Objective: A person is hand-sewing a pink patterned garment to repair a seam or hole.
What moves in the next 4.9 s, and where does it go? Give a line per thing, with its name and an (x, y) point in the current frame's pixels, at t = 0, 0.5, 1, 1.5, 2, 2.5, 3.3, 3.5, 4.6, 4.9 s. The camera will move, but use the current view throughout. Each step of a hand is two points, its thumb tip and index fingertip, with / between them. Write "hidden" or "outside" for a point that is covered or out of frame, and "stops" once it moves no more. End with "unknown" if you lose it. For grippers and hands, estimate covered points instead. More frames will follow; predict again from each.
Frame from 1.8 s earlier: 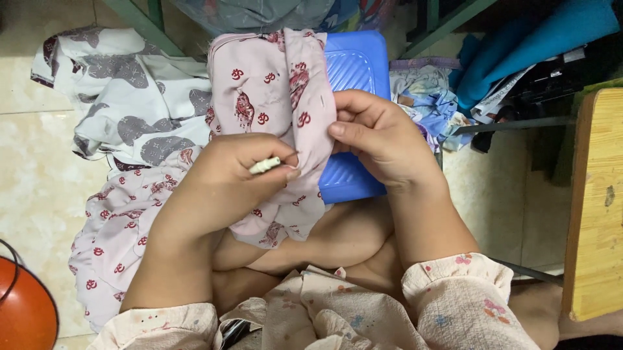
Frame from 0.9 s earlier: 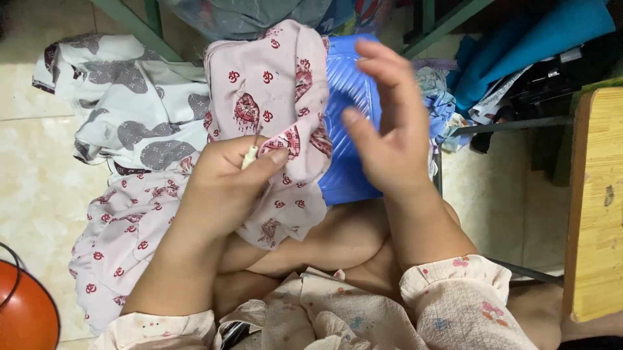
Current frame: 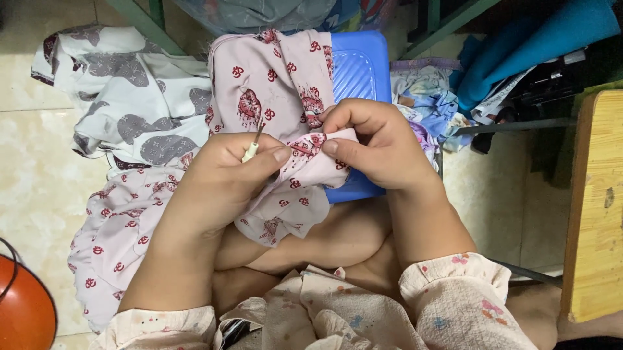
pink garment with red pattern: (280, 126) (283, 123) (274, 112) (330, 138) (286, 144) (285, 133) (275, 112) (276, 114) stops
cream-handled seam ripper: (251, 150) (238, 143) (272, 178) (260, 184) (243, 142) (210, 127) (310, 146) (310, 146) (318, 147) (322, 148)
left hand: (281, 156)/(289, 168) (271, 141)/(282, 145) (301, 168)/(314, 154) (283, 176)/(298, 155) (276, 137)/(280, 132) (246, 103)/(230, 76) (293, 173)/(309, 137) (294, 173)/(310, 137) (298, 171)/(317, 143) (303, 172)/(322, 143)
right hand: (329, 149)/(330, 140) (332, 134)/(346, 121) (317, 164)/(303, 116) (502, 131)/(486, 89) (299, 154)/(296, 144) (316, 142)/(314, 141) (334, 150)/(322, 141) (333, 152)/(323, 138) (340, 152)/(328, 143) (345, 151)/(335, 136)

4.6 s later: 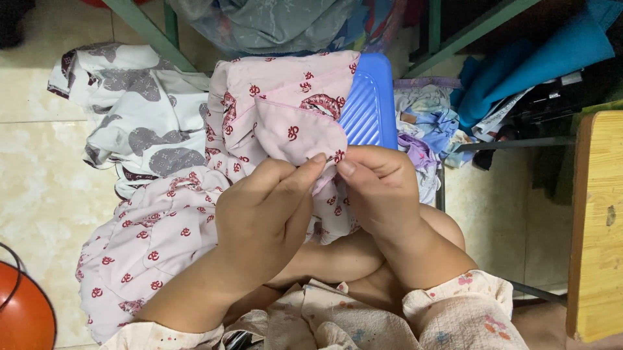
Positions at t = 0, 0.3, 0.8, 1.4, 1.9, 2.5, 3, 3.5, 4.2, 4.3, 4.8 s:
right hand: (344, 168)/(332, 160) (349, 168)/(338, 153) (347, 166)/(336, 153) (351, 165)/(340, 152) (349, 167)/(339, 153) (347, 166)/(337, 152) (345, 165)/(334, 153) (347, 165)/(340, 151) stops

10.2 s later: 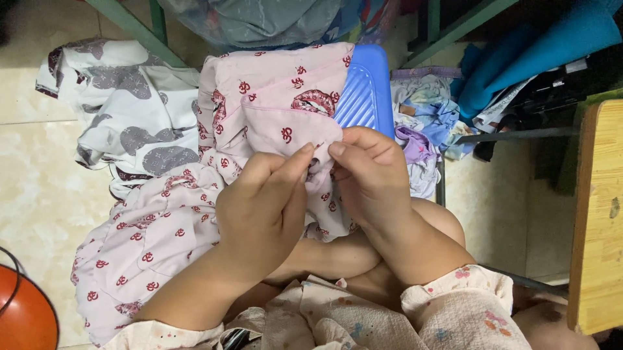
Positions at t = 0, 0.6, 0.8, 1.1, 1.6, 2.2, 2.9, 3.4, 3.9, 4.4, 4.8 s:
cream-handled seam ripper: (315, 149) (314, 151) (301, 147) (315, 151) (313, 150) (310, 146) (312, 149) (312, 148) (305, 154) (313, 155) (313, 153)
left hand: (297, 179)/(312, 150) (297, 179)/(310, 151) (289, 174)/(299, 147) (295, 181)/(311, 153) (295, 180)/(309, 151) (294, 174)/(304, 144) (295, 179)/(308, 150) (296, 177)/(308, 149) (291, 176)/(299, 150) (296, 183)/(310, 154) (296, 180)/(309, 151)

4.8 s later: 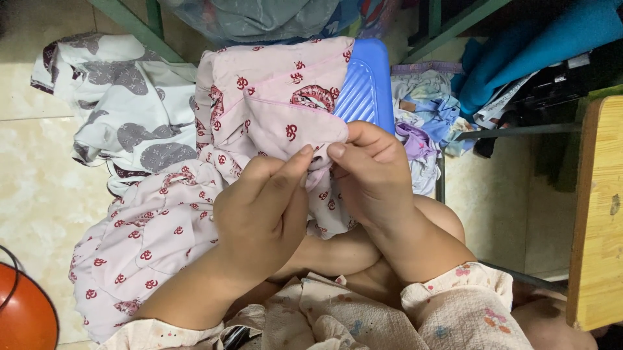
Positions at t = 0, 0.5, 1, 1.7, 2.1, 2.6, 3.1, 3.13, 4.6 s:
cream-handled seam ripper: (313, 151) (304, 154) (310, 152) (298, 141) (310, 150) (311, 147) (282, 149) (290, 151) (311, 157)
left hand: (296, 178)/(310, 149) (286, 178)/(296, 152) (292, 179)/(306, 150) (285, 167)/(295, 143) (293, 178)/(307, 149) (297, 173)/(306, 148) (273, 174)/(277, 149) (276, 175)/(283, 149) (292, 181)/(305, 156)

